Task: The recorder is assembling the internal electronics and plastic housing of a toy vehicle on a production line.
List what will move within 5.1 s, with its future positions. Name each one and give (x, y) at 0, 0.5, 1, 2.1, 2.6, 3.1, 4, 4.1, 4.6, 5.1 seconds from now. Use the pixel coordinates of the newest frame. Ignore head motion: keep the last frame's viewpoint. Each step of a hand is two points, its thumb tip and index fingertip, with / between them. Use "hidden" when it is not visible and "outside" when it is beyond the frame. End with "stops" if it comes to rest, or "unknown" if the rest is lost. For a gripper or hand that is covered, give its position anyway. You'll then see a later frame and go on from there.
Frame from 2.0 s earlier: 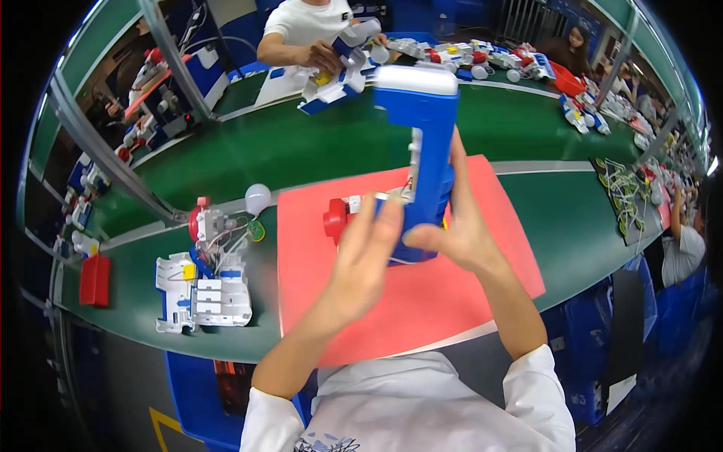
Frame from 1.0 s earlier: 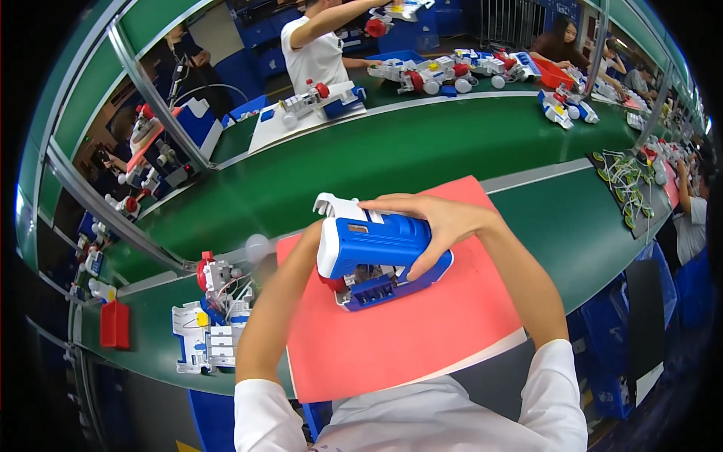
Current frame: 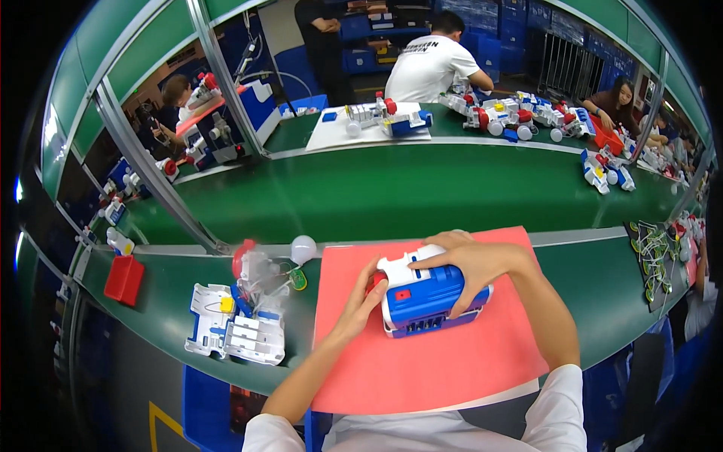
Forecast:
blue and white toy housing cover: (429, 287) (428, 286) (429, 285) (427, 290) (425, 322) (410, 353) (348, 357) (342, 354) (428, 331) (430, 293)
blue and white toy body with bulb: (436, 318) (424, 310) (418, 314) (422, 323) (442, 308) (430, 337) (377, 335) (370, 332) (426, 309) (424, 266)
left hand: (383, 281)/(375, 256) (385, 285)/(377, 257) (378, 282)/(378, 259) (390, 300)/(375, 267) (383, 309)/(377, 283) (377, 370)/(361, 304) (298, 336)/(306, 293) (287, 327)/(300, 291) (402, 351)/(383, 301) (391, 309)/(376, 264)
right hand: (456, 318)/(413, 267) (457, 323)/(417, 272) (457, 323)/(421, 271) (445, 273)/(468, 237) (457, 310)/(471, 279) (426, 357)/(455, 306) (371, 411)/(430, 321) (363, 402)/(428, 321) (495, 329)/(475, 296) (454, 327)/(463, 291)

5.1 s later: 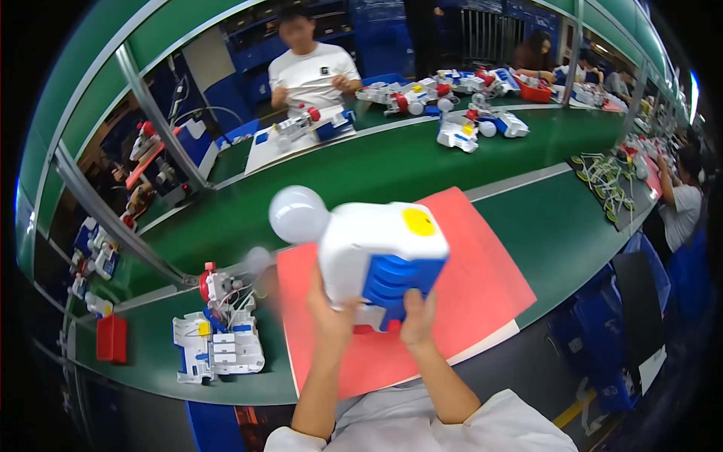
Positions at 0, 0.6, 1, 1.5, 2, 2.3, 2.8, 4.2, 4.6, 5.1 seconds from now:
blue and white toy housing cover: (384, 266) (367, 247) (274, 195) (193, 226) stops
blue and white toy body with bulb: (367, 240) (367, 247) (272, 183) (187, 219) stops
white housing half with battery compartment: (509, 124) (509, 124) (509, 124) (503, 122) (468, 130) (458, 140) (415, 162) (393, 275) stops
white housing half with yellow speaker: (458, 134) (458, 134) (458, 134) (458, 134) (457, 158) (449, 171) (434, 218) (455, 332) stops
red and white motor assembly: hidden hidden (467, 111) (467, 111) (424, 123) (412, 131) (348, 190) (349, 313) (392, 315) (387, 330)
translucent white bulb: (487, 129) (487, 129) (487, 129) (487, 129) (443, 134) (426, 141) hidden (323, 232) (273, 284) (402, 201)
yellow button with green circuit board: hidden hidden hidden hidden hidden hidden hidden (326, 279) (343, 310) (343, 310)
blue battery cover: hidden hidden hidden (476, 127) (429, 140) (416, 148) (380, 209) (381, 327) stops
left hand: (344, 283)/(327, 250) (314, 258)/(339, 233) (271, 190)/(251, 172) (289, 285)/(286, 256) (343, 285)/(338, 266) (416, 181)/(414, 192) (424, 274)/(412, 263) (376, 331)/(335, 302) (424, 339)/(436, 312) (388, 360)/(391, 343)
right hand: (412, 289)/(417, 258) (357, 319)/(428, 252) (454, 225)/(464, 202) (469, 135)/(496, 133) (446, 163)/(458, 150) (446, 170)/(447, 158) (443, 219)/(439, 201) (335, 258)/(325, 228) (304, 319)/(273, 293) (421, 212)/(422, 194)

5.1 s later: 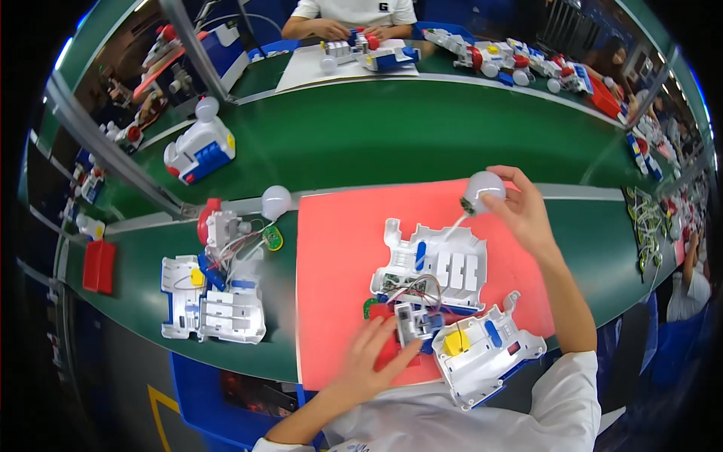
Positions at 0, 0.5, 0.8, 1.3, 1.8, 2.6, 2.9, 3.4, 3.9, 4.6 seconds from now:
white housing half with battery compartment: (435, 267) (435, 267) (435, 267) (435, 267) (435, 267) (432, 252) (423, 263) (425, 280) stops
red and white motor assembly: (412, 328) (399, 352) (373, 332) (418, 240) (355, 273) (352, 256) (352, 256) (352, 256) (353, 260) (334, 310)
translucent white bulb: (485, 191) (296, 334) (278, 319) (390, 400) (255, 314) (398, 402) stops
yellow button with green circuit board: (373, 308) (373, 308) (373, 308) (373, 308) (373, 308) (396, 312) (380, 317) (327, 304) (311, 292) (411, 232)
left hand: (401, 355)/(412, 340) (319, 330)/(300, 305) (301, 322)/(279, 294) (377, 403)/(391, 359) (275, 318)/(268, 292) (380, 346)/(398, 319) (361, 324)/(361, 297) (321, 320)/(319, 291) (307, 292)/(314, 283) (373, 234)/(373, 213)
right hand: (484, 199)/(488, 176) (325, 355)/(285, 311) (376, 350)/(357, 325) (418, 227)/(416, 209) (354, 300)/(340, 249) (406, 305)/(401, 285) (429, 302)/(435, 294) (347, 295)/(335, 237) (349, 273)/(334, 240) (385, 243)/(381, 216)

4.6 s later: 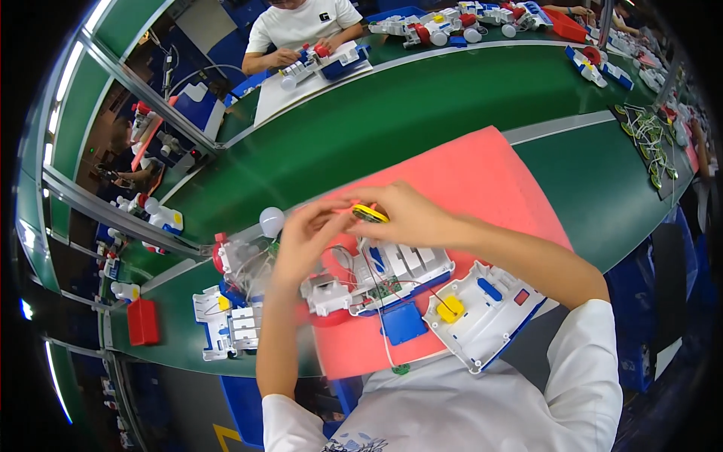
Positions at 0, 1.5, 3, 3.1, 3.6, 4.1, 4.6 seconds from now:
red and white motor assembly: (328, 298) (343, 285) (336, 272) (336, 274) (337, 276) (337, 275) (339, 269)
translucent white bulb: (401, 372) hidden (438, 171) (441, 176) (432, 176) (430, 181) hidden
yellow button with green circuit board: (369, 214) (463, 297) stops
left hand: (348, 224)/(347, 205) (360, 309)/(325, 280) (347, 296)/(321, 274) (348, 298)/(319, 280) (346, 300)/(320, 280) (346, 298)/(321, 278) (346, 294)/(322, 267)
right hand: (357, 229)/(351, 206) (423, 366)/(412, 359) (449, 191)/(428, 159) (451, 199)/(432, 170) (432, 191)/(420, 173) (429, 194)/(418, 177) (429, 219)/(427, 216)

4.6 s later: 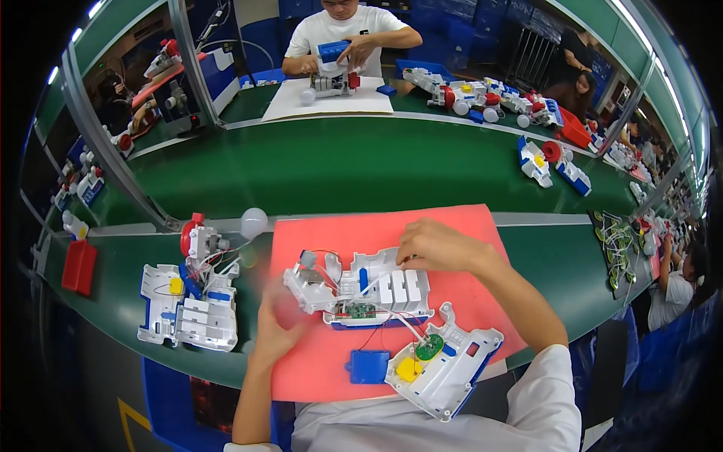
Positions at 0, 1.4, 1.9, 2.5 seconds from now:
red and white motor assembly: (304, 294) (321, 284) (332, 274) (354, 264)
left hand: (305, 320)/(288, 287) (301, 310)/(313, 285) (307, 295)/(321, 272) (388, 314)/(337, 292)
right hand: (406, 270)/(404, 267) (414, 243)/(410, 215) (353, 312)/(343, 225) (366, 285)/(365, 237)

